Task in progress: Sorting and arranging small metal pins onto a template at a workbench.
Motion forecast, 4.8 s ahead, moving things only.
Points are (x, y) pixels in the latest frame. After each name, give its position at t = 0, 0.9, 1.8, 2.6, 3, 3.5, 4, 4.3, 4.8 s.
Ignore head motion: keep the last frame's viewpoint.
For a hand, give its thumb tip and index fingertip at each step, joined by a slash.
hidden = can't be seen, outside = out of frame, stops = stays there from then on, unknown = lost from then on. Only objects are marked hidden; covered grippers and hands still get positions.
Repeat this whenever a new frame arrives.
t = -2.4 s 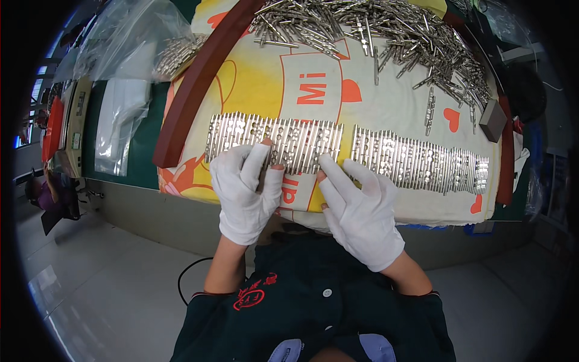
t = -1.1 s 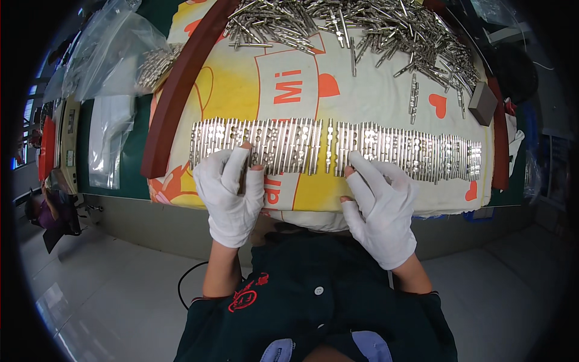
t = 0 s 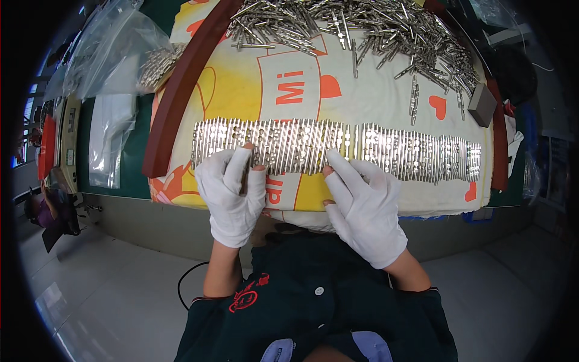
grey sanding block: (481, 104) (481, 104) (481, 104) (486, 104) (477, 105) (394, 73) (417, 53) (414, 55) (400, 69)
silver metal pin: hidden (329, 146) (336, 140) (334, 27) (326, 29) (334, 38) (346, 53) (350, 53) (353, 55)
left hand: (258, 166)/(246, 145) (321, 179)/(313, 167) (339, 180)/(312, 123) (318, 17)/(326, 21) (306, 17)/(320, 26) (322, 23)/(330, 33) (335, 36)/(342, 44) (338, 37)/(346, 45) (342, 39)/(350, 46)
right hand: (334, 206)/(327, 169) (357, 125)/(342, 116) (359, 120)/(359, 120) (469, 112)/(495, 73) (470, 122)/(487, 87) (380, 110)/(408, 36) (388, 78)/(415, 32) (387, 79)/(413, 34) (385, 90)/(407, 42)

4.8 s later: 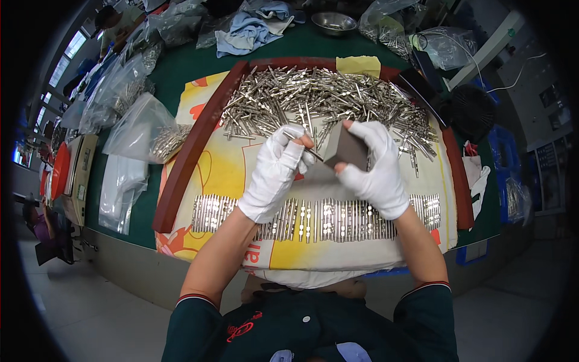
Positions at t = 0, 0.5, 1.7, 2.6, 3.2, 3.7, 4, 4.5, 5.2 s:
grey sanding block: (345, 149) (340, 167) (359, 140) (340, 160) (368, 139) (351, 153) (356, 137) (350, 145) (321, 186)
left hand: (295, 136)/(303, 140) (296, 139)/(302, 142) (289, 139)/(296, 147) (291, 139)/(299, 145) (289, 142)/(299, 144) (289, 130)/(296, 136) (289, 133)/(294, 146) (285, 132)/(288, 146) (286, 134)/(287, 151)
right hand: (334, 169)/(349, 125) (325, 192)/(340, 135) (341, 161)/(363, 117) (327, 180)/(344, 132) (352, 158)/(367, 117) (331, 178)/(354, 126) (336, 158)/(357, 116) (339, 161)/(357, 118) (314, 199)/(321, 151)

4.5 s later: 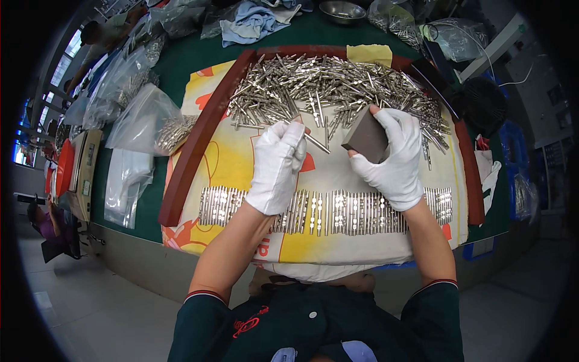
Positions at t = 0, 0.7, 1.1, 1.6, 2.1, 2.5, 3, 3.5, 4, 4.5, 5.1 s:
grey sanding block: (365, 136) (335, 178) (346, 161) (361, 140) (365, 144) (375, 133) (386, 128) (449, 155) stops
silver metal pin: (308, 137) (308, 137) (307, 136) (314, 141) (311, 138) (319, 138) (319, 144) (340, 183) (314, 208) (310, 212) hidden
left hand: (298, 121)/(301, 135) (299, 122)/(300, 140) (297, 121)/(298, 138) (304, 124)/(306, 140) (300, 122)/(307, 134) (302, 126)/(313, 132) (302, 133)/(310, 136) (324, 202)/(337, 186) (292, 228)/(314, 210) (304, 251)/(314, 222) (305, 239)/(309, 219)
right hand: (354, 151)/(373, 107) (327, 191)/(336, 140) (330, 181)/(346, 130) (346, 158)/(364, 117) (349, 166)/(368, 119) (359, 156)/(372, 115) (375, 149)/(396, 102) (440, 174)/(454, 133) (418, 212)/(432, 181) (343, 255)/(340, 233) (339, 256)/(336, 230)

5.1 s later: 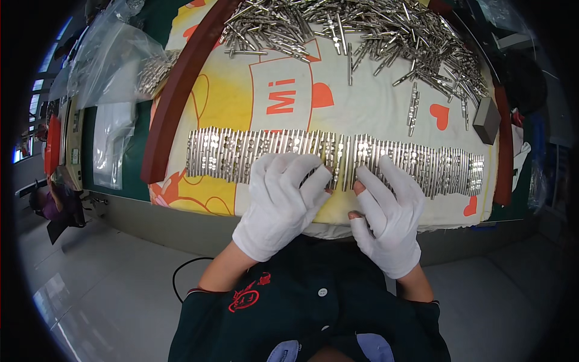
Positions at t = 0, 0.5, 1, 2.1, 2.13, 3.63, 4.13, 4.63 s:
left hand: (315, 193)/(323, 170) (303, 193)/(308, 174) (305, 197)/(313, 179) (302, 196)/(308, 181) stops
right hand: (356, 217)/(356, 186) (342, 222)/(342, 188) (341, 220)/(343, 187) (364, 218)/(376, 183) (368, 216)/(380, 184) (380, 214)/(394, 187) (375, 216)/(385, 184) (394, 210)/(409, 185)

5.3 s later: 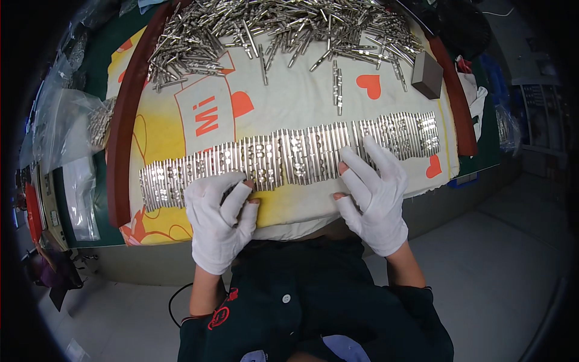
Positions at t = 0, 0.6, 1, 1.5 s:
right hand: (338, 198)/(344, 168) (367, 186)/(376, 160) (367, 185)/(373, 158) (353, 193)/(362, 163)

